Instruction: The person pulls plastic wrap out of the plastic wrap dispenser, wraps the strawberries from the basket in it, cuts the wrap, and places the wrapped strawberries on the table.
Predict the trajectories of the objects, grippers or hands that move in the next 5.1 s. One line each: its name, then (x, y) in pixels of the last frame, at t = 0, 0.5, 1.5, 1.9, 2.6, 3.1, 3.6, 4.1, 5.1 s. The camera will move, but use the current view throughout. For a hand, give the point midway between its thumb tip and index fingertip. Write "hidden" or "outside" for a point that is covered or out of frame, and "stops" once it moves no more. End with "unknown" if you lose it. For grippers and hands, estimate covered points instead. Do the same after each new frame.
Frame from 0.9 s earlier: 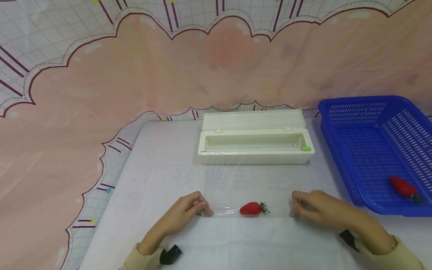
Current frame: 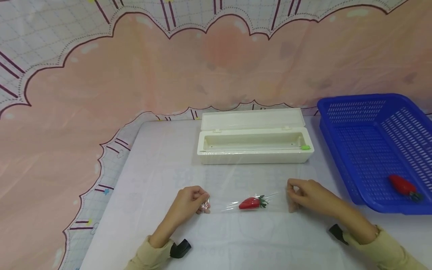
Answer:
red strawberry with green leaves: (251, 203) (251, 201) (250, 194) (250, 193) (249, 191) (249, 191) (249, 189) (250, 184) (249, 175)
clear plastic wrap sheet: (249, 193) (249, 191) (249, 185) (249, 184) (250, 181) (251, 180) (251, 178) (250, 175) (250, 170)
left hand: (204, 198) (206, 197) (206, 195) (206, 196) (226, 190) (243, 193) (242, 190) (243, 184) (242, 171)
right hand: (284, 195) (282, 197) (283, 192) (279, 194) (271, 190) (255, 193) (252, 193) (250, 187) (249, 175)

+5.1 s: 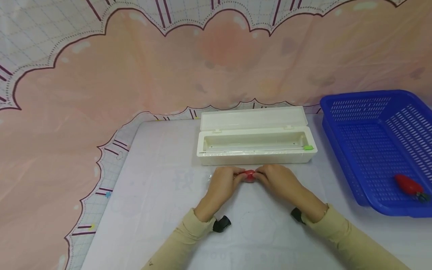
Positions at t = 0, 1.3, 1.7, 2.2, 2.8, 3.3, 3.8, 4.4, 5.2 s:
red strawberry with green leaves: (250, 176) (253, 172) (255, 171) (257, 168) (258, 168) (258, 169) stops
clear plastic wrap sheet: (250, 171) (253, 170) (256, 172) (259, 173) (264, 171) (263, 172) (262, 173) (262, 172) (263, 169)
green slide cutter: (308, 148) (308, 148) (308, 148) (308, 147) (308, 147) (307, 148) (306, 148) (301, 148) (295, 147)
left hand: (242, 173) (252, 173) (243, 171) (256, 174) (258, 173) (255, 172) (257, 174) (258, 176) (264, 175)
right hand: (250, 177) (262, 171) (278, 162) (295, 151) (302, 148) (302, 148) (301, 148) (295, 148) (291, 148)

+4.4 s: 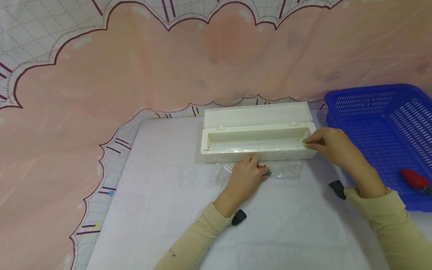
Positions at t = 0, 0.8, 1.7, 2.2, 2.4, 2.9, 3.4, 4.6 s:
clear plastic wrap sheet: (267, 169) (267, 166) (266, 166) (266, 166) (266, 167) (264, 166) (264, 168) (226, 173)
green slide cutter: (306, 144) (301, 144) (296, 144) (293, 144) (290, 144) (279, 145) (265, 146) (212, 150)
left hand: (263, 173) (268, 171) (270, 174) (271, 174) (271, 174) (271, 175) (272, 177) (266, 172)
right hand: (300, 144) (296, 144) (291, 145) (287, 144) (285, 145) (274, 145) (256, 147) (208, 151)

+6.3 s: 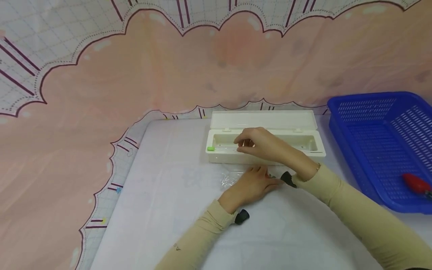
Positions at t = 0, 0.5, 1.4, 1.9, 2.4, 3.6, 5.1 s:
red strawberry with green leaves: hidden (268, 176) (269, 183) (266, 183) (262, 181) (261, 181) (257, 181)
clear plastic wrap sheet: (233, 176) (232, 177) (271, 177) (268, 179) (262, 179) (261, 179) (257, 180)
left hand: (275, 183) (275, 183) (274, 184) (266, 182) (252, 182) (250, 182) (248, 182)
right hand: (232, 148) (250, 155) (269, 167) (271, 171) (264, 182) (262, 182) (254, 181)

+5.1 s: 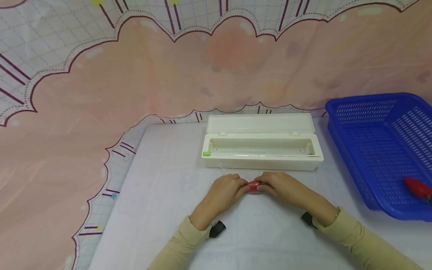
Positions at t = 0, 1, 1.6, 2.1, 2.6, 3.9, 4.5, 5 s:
red strawberry with green leaves: (254, 186) (255, 186) (252, 188) (252, 188) (252, 186) (254, 193) (247, 186) (246, 177)
clear plastic wrap sheet: (254, 184) (255, 185) (252, 187) (252, 188) (252, 186) (256, 192) (252, 184) (251, 173)
right hand: (251, 186) (254, 188) (253, 190) (252, 188) (252, 185) (259, 182) (260, 180) (265, 169)

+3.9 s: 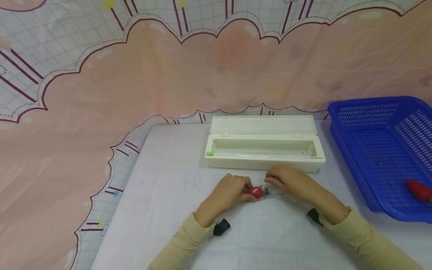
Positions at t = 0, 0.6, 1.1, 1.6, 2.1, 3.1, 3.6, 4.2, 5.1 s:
red strawberry with green leaves: (257, 193) (250, 186) (249, 177) (256, 174) (258, 175) (263, 178) (262, 178) (259, 174) (256, 170)
clear plastic wrap sheet: (259, 192) (255, 185) (254, 173) (258, 170) (258, 175) (262, 178) (262, 176) (260, 174) (257, 176)
left hand: (249, 194) (246, 185) (245, 182) (253, 180) (255, 179) (260, 182) (259, 181) (256, 177) (252, 170)
right hand: (261, 182) (262, 181) (267, 169) (259, 176) (259, 176) (255, 164) (256, 158) (251, 157) (251, 163)

